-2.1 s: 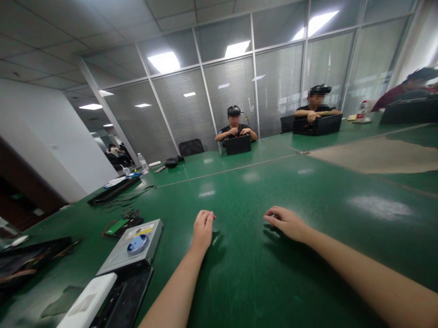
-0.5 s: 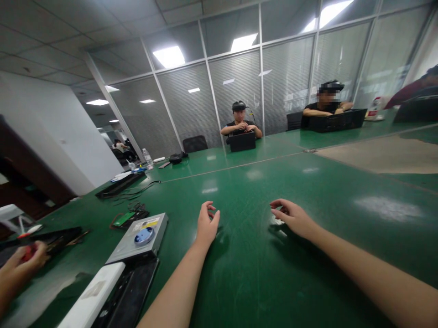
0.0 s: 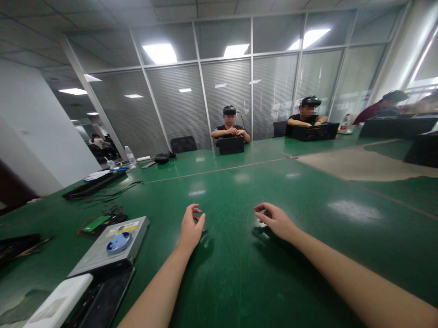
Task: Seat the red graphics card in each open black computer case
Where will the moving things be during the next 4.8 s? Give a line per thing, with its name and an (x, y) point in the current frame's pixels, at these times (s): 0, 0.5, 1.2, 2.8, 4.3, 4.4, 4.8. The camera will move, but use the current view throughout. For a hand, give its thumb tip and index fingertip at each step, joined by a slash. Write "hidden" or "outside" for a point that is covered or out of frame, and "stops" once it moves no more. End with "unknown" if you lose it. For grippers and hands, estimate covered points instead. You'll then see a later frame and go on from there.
open black computer case with blue fan: (423, 152) (423, 152) (346, 173) (336, 299) hidden (313, 285) (233, 173)
left hand: (203, 215)/(199, 207) (205, 216)/(203, 209) (210, 217)/(208, 210) (210, 216)/(207, 210) (209, 218)/(207, 211) (209, 217)/(207, 210) (201, 215)/(198, 207)
right hand: (257, 215)/(255, 211) (257, 214)/(256, 204) (345, 172)/(365, 167) (281, 221)/(276, 210) unknown

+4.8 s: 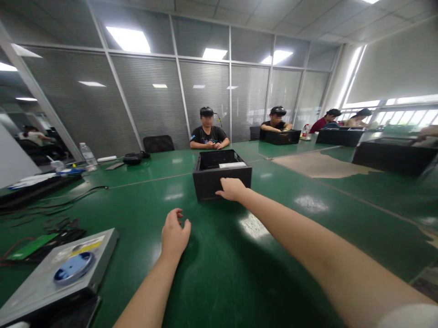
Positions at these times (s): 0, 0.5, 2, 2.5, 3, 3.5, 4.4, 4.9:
open black computer case with blue fan: (222, 175) (238, 140) stops
left hand: (187, 222)/(184, 213) (190, 222)/(189, 215) (191, 226)/(188, 221) stops
right hand: (220, 197)/(225, 191) (228, 233)/(233, 231) (258, 216)/(260, 226) (258, 220)/(264, 227) stops

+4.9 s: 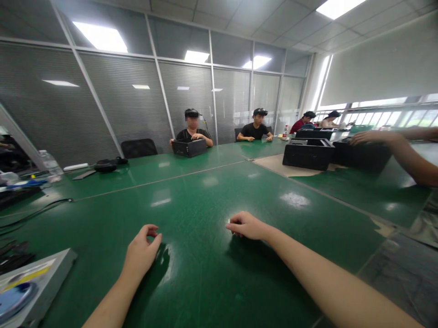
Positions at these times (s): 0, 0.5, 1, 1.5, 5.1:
right hand: (227, 227)/(234, 234) (226, 230)/(235, 235) (226, 230)/(234, 235) (227, 228)/(234, 235) (230, 203)/(218, 182)

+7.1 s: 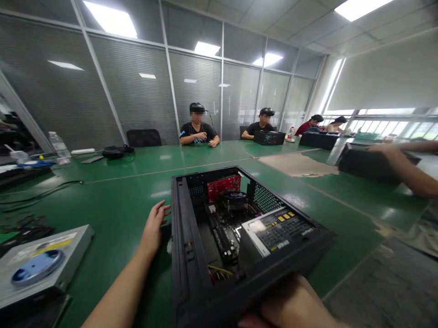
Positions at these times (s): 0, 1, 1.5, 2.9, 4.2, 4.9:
open black computer case: (241, 239) (208, 140) stops
left hand: (162, 208)/(166, 203) (173, 212)/(171, 208) (180, 215)/(177, 210) stops
right hand: (242, 327)/(251, 323) (219, 229)/(217, 221) (228, 222)/(223, 215) (230, 214)/(227, 210) (229, 216)/(226, 215) (230, 213)/(227, 210)

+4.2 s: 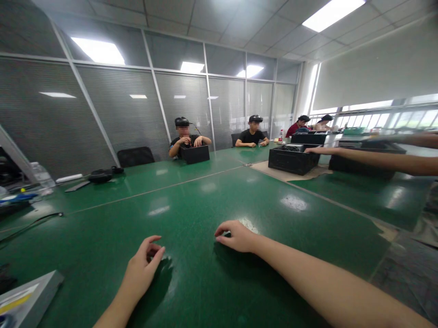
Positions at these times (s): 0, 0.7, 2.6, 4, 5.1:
open black computer case: (363, 161) (363, 161) (363, 161) (363, 161) (198, 288)
red graphics card: hidden hidden (205, 224) (204, 219) (200, 210)
right hand: (218, 239)/(215, 239) (219, 236)/(216, 233) (185, 225)/(199, 221) (213, 210)/(210, 211) outside

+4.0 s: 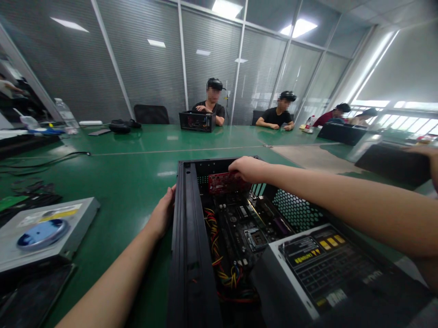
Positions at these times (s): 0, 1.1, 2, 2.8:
open black computer case with blue fan: (393, 165) (393, 165) (293, 146) (285, 153)
open black computer case: (264, 246) (241, 233) (210, 133) (210, 133)
red graphics card: (229, 183) (226, 174) (226, 174) hidden
left hand: (174, 185)/(189, 184) (153, 190)/(153, 185) (176, 191)/(176, 192) (181, 193)/(181, 193)
right hand: (239, 177)/(234, 177) (233, 323)/(239, 311) (278, 149)/(288, 141) (284, 148)/(295, 145)

